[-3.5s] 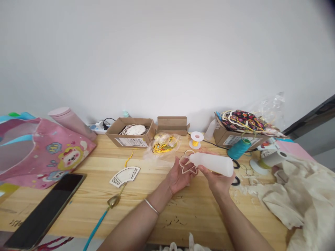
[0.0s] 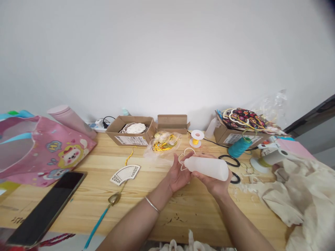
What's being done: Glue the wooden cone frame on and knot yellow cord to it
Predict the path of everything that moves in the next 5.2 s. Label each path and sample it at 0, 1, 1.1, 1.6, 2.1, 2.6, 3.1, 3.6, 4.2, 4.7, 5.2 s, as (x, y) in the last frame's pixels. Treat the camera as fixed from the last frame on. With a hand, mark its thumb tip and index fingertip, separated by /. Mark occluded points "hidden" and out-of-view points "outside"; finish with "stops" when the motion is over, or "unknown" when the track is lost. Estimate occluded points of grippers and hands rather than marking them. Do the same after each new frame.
white glue bottle with yellow label: (208, 167) (212, 165) (212, 164) (209, 168) (209, 168) (208, 168) (226, 158) (224, 161) stops
right hand: (193, 171)/(198, 157) (197, 167)/(204, 154) (199, 166)/(205, 154) (195, 172)/(200, 157) (195, 173)/(199, 158) (194, 174)/(199, 159) (213, 158)/(220, 147) (207, 162)/(214, 150) stops

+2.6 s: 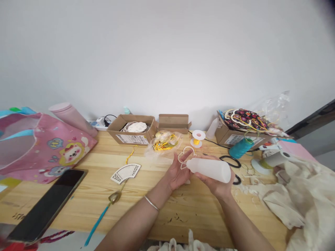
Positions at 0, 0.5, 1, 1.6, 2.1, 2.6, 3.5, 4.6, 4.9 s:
white glue bottle with yellow label: (210, 169) (228, 159) (225, 161) (223, 162) (225, 163) (225, 163) (226, 164) (224, 165) (223, 166)
right hand: (196, 174)/(200, 159) (215, 158)/(221, 148) (208, 162)/(216, 151) (208, 163)/(215, 153) (209, 165)/(215, 154) (210, 164)/(216, 153) (210, 165)/(216, 154) (208, 168)/(214, 156) (208, 169)/(213, 157)

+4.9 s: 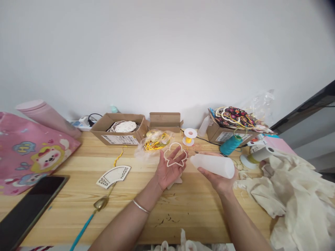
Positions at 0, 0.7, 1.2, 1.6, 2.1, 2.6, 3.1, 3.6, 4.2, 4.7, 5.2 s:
white glue bottle with yellow label: (214, 165) (210, 166) (210, 167) (210, 168) (207, 169) (209, 168) (207, 169) (205, 169) (201, 172) (202, 170) (204, 169)
left hand: (162, 149)/(180, 147) (163, 149)/(180, 147) (162, 149)/(179, 147) (162, 148)/(178, 147) (164, 149)/(180, 147) (162, 148)/(179, 147) (166, 149)/(182, 148) (166, 150)/(182, 148) (168, 150)/(182, 149) (169, 151)/(184, 149) (171, 152)/(185, 150)
right hand: (199, 168)/(203, 156) (196, 170)/(201, 157) (197, 171)/(201, 158) (196, 173)/(200, 159) (193, 175)/(196, 160) (196, 174)/(199, 159) (192, 175)/(195, 159) (191, 175)/(194, 160) (187, 179)/(191, 162) (189, 177)/(192, 161) (189, 175)/(193, 159)

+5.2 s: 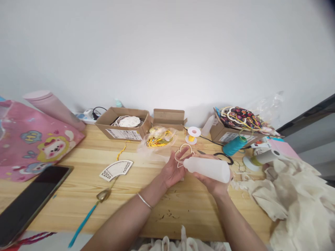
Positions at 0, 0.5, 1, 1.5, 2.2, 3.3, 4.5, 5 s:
wooden cone outline frame: (184, 155) (184, 156) (182, 153) (182, 154) (177, 152) (171, 163) (169, 173) (178, 176)
white glue bottle with yellow label: (208, 168) (209, 169) (210, 169) (205, 174) (226, 162) (220, 171) (213, 139) (213, 141)
left hand: (174, 149)/(188, 148) (174, 148)/(188, 148) (170, 147)/(185, 146) (170, 147)/(185, 146) (163, 146)/(183, 144) (155, 156)/(177, 151) (172, 185)/(164, 158) (185, 177)/(180, 164)
right hand: (193, 173)/(198, 158) (193, 174)/(198, 159) (195, 175)/(200, 158) (191, 179)/(196, 161) (212, 164)/(216, 150) (197, 181)/(208, 160) (195, 155)/(191, 144) (181, 200)/(185, 177)

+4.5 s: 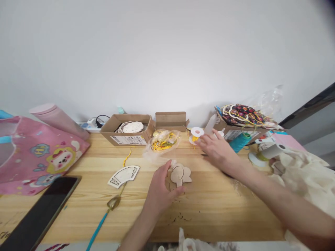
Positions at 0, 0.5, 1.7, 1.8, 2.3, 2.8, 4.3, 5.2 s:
wooden cone outline frame: (176, 175) (186, 177) (196, 187) (195, 186) (205, 179) (201, 184) (196, 182) (195, 181)
beige cone-shaped backing piece: (182, 175) (182, 175) (182, 175) (182, 175) (185, 176) (196, 183) stops
left hand: (181, 187)/(170, 161) (193, 178)/(187, 165) (194, 198)/(187, 176) (192, 198)/(186, 176) (187, 187)/(179, 163) (191, 200)/(186, 172) (190, 194)/(187, 177) (190, 193)/(187, 177)
right hand: (201, 155)/(195, 145) (192, 202)/(193, 177) (204, 199)/(204, 177) (202, 199)/(202, 177) (212, 189)/(212, 172) (209, 196)/(209, 177) (202, 191)/(201, 175) (202, 192)/(200, 174)

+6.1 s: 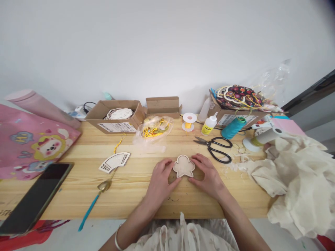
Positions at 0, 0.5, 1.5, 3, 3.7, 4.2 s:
wooden cone outline frame: (184, 167) (183, 167) (183, 166) (176, 164) (181, 151) (177, 153)
beige cone-shaped backing piece: (184, 167) (183, 167) (183, 167) (176, 166) (181, 153) (177, 153)
left hand: (178, 177)/(176, 163) (178, 177)/(176, 163) (178, 177)/(176, 163) (174, 169)/(179, 158) (178, 155)/(186, 149) (175, 152)/(179, 145)
right hand: (191, 176)/(189, 160) (192, 174)/(189, 160) (190, 174)/(189, 161) (182, 165)/(179, 159) (186, 152)/(181, 149) (184, 149)/(181, 148)

